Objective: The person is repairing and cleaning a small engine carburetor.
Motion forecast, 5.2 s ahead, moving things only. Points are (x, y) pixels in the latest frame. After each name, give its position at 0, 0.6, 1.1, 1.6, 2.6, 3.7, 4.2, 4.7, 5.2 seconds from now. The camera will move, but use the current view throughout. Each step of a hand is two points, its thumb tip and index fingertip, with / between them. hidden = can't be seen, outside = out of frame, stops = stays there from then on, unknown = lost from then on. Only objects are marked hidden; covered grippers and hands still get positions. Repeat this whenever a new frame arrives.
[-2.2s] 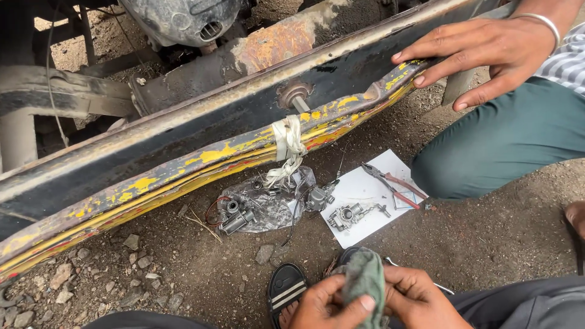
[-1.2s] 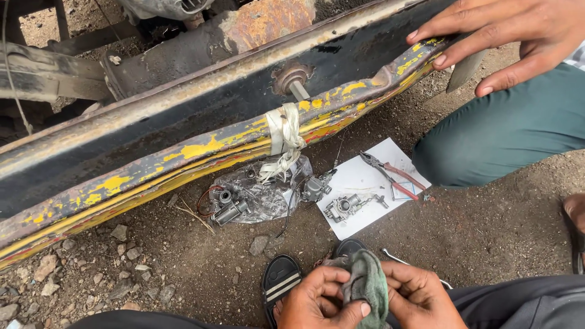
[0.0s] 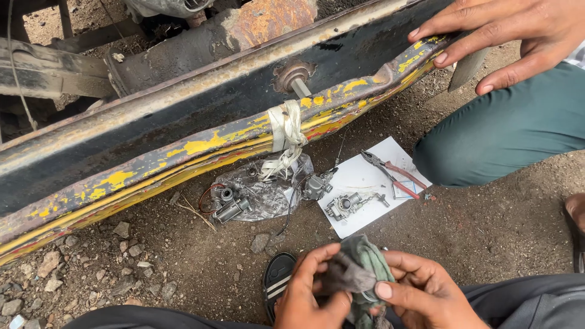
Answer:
green-grey cloth rag: (361, 274) (377, 274) (360, 268) (365, 276) (424, 168) (449, 176) (398, 276) (380, 315) (362, 306)
round metal float bowl: hidden hidden hidden hidden hidden hidden (325, 236) (337, 281) (325, 241)
thin black rubber O-ring: hidden hidden hidden (360, 284) hidden hidden (387, 232) hidden hidden
left hand: (344, 288)/(341, 251) (384, 294)/(391, 277) (357, 282)/(351, 272) (343, 275)/(345, 278) (294, 212)/(290, 208) (295, 196)/(290, 190) (331, 246)/(326, 243) (339, 282)/(346, 280) (327, 252)/(323, 239)
right hand: (376, 310)/(364, 287) (500, 93)/(459, 70) (492, 86)/(450, 63) (489, 87)/(447, 61) (491, 104)/(445, 84) (436, 153)/(401, 129) (392, 251)/(393, 244) (366, 301)/(358, 291) (368, 269)/(369, 264)

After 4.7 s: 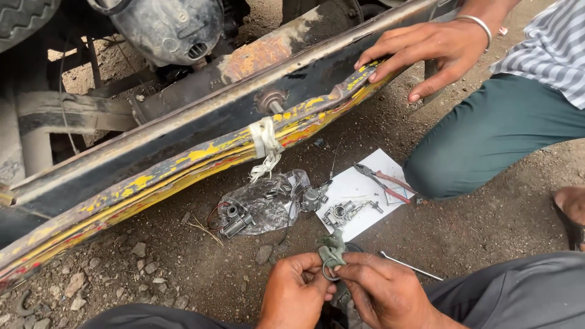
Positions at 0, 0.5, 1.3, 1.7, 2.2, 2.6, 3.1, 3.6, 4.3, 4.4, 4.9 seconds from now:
green-grey cloth rag: (335, 260) (335, 272) (333, 266) (342, 258) (348, 254) stops
round metal float bowl: (329, 271) (315, 234) (324, 239) (327, 251) (340, 251) (353, 252) (359, 260) (353, 259) (360, 273) (365, 262) (361, 272)
thin black rubber O-ring: hidden hidden hidden hidden (369, 247) (363, 257) (361, 261) (353, 259) (360, 273) (365, 262) (361, 272)
left hand: (330, 272)/(337, 271) (316, 244)/(313, 234) (323, 246)/(326, 238) (318, 247)/(324, 246) (336, 254)/(339, 246) (346, 265)/(345, 254) (350, 274)/(348, 249) (347, 270)/(350, 253) (348, 272)/(350, 264) (352, 275)/(349, 271) (268, 215)/(266, 208)
right hand: (350, 283)/(341, 273) (356, 261)/(357, 255) (350, 278)/(349, 271) (354, 310)/(349, 302) (382, 259)/(382, 242) (376, 270)/(376, 259) (374, 279)/(365, 261) (370, 283)/(357, 259) (372, 277)/(364, 262) (378, 270)/(372, 255) (378, 271)/(373, 259)

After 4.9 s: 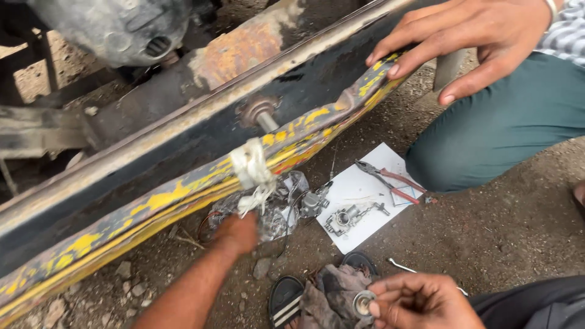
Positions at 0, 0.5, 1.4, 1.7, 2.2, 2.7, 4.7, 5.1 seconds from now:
carburetor body with orange wire: hidden hidden outside outside outside outside (314, 299) (300, 322)
round metal float bowl: (365, 303) (364, 307) (362, 315) (365, 326) outside outside (349, 321) outside
left hand: (256, 236)/(253, 226) (243, 256)/(240, 241) outside/(362, 303) outside/(368, 308) outside/(376, 315) outside/(371, 327) outside/(358, 315) outside/(351, 312)
right hand: (384, 302)/(377, 286) (392, 300)/(373, 286) (382, 318)/(380, 303) outside/(381, 319) outside outside (392, 193)/(390, 189) (402, 259)/(392, 248)

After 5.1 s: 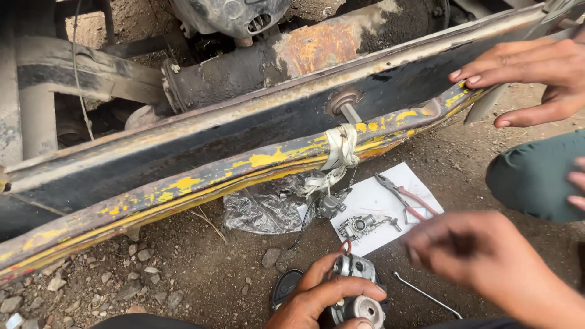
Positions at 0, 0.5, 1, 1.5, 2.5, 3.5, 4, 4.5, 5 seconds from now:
carburetor body with orange wire: (354, 285) (355, 289) (351, 295) (346, 293) (338, 285) (331, 277) (324, 271) stops
round metal float bowl: (366, 312) (369, 321) (365, 318) (363, 321) (352, 317) (347, 313) (340, 305) (338, 307) (337, 310)
left hand: (367, 323)/(374, 297) outside/(379, 303) outside/(376, 302) outside/(376, 302) outside/(368, 297) outside/(353, 295) (340, 327)/(349, 287) (342, 324)/(347, 292) (340, 328)/(347, 293)
right hand: (424, 261)/(415, 250) outside outside/(390, 318) outside/(392, 315) (375, 328)/(385, 314) (360, 323)/(374, 320) (357, 316)/(364, 305) (353, 318)/(363, 312) (351, 320)/(363, 313)

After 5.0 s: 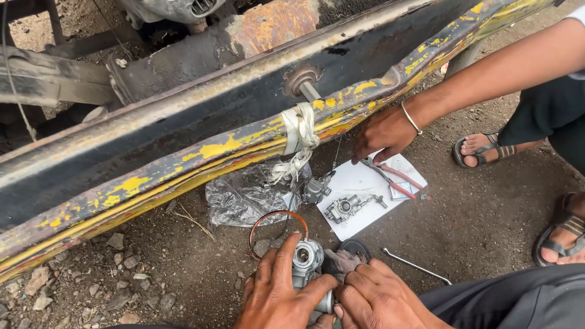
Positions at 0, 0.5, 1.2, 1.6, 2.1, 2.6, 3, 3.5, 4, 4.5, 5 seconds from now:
carburetor body with orange wire: (307, 266) (303, 263) (298, 260) (324, 281) (353, 292) (339, 288) (289, 264) (301, 277) outside outside (350, 318)
round metal float bowl: (324, 301) (320, 289) (314, 281) (326, 272) (350, 281) (325, 277) (272, 261) (293, 278) outside (359, 324) (348, 311)
silver ring wrench: (417, 266) (417, 266) (417, 266) (417, 266) (415, 275) (413, 283) (407, 292) outside hidden outside outside
small metal bolt: hidden (335, 285) (326, 276) (328, 267) (353, 277) (325, 272) (271, 257) (294, 276) outside hidden hidden
left hand: (328, 319)/(333, 283) (327, 309)/(328, 263) (327, 301)/(323, 263) (342, 317)/(339, 262) (361, 317)/(358, 272) (354, 304)/(345, 262) (317, 284)/(299, 232) (323, 302)/(309, 239) outside/(384, 312) outside/(383, 327) outside/(360, 303)
right hand: (338, 309)/(350, 301) (348, 282)/(350, 273) (361, 240)/(362, 245) (397, 243)/(394, 233) (406, 266)/(408, 264) (381, 258)/(388, 251) (365, 242)/(361, 249) (379, 249)/(362, 240) (372, 250)/(343, 241) (349, 303)/(318, 307) (366, 248)/(362, 241)

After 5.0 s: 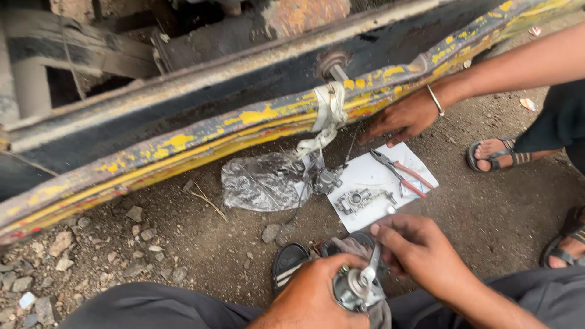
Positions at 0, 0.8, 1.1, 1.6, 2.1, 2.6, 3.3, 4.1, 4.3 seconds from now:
carburetor body with orange wire: (358, 289) (328, 257) (334, 277) (330, 253) (336, 306) (352, 301) (346, 291) (347, 284) (347, 282)
round metal float bowl: (357, 282) (332, 262) (338, 279) (334, 258) (342, 303) (357, 291) (353, 285) (351, 277) (351, 274)
silver ring wrench: (377, 251) (378, 233) (379, 225) (355, 254) (378, 246) (380, 276) (366, 282) (363, 274) (363, 272)
left hand: (367, 321)/(369, 278) (323, 280)/(324, 221) (328, 296)/(339, 246) (326, 274)/(324, 227) outside/(339, 296) outside/(358, 284) (354, 324)/(343, 283) (351, 311)/(339, 271) (352, 308)/(339, 269)
right hand: (377, 230)/(374, 225) (370, 254)/(366, 268) (359, 288)/(358, 277) (368, 251)/(364, 273) (357, 309)/(365, 302) (371, 296)/(378, 280) (364, 289)/(372, 280) (363, 279)/(367, 274) (363, 276)/(366, 273)

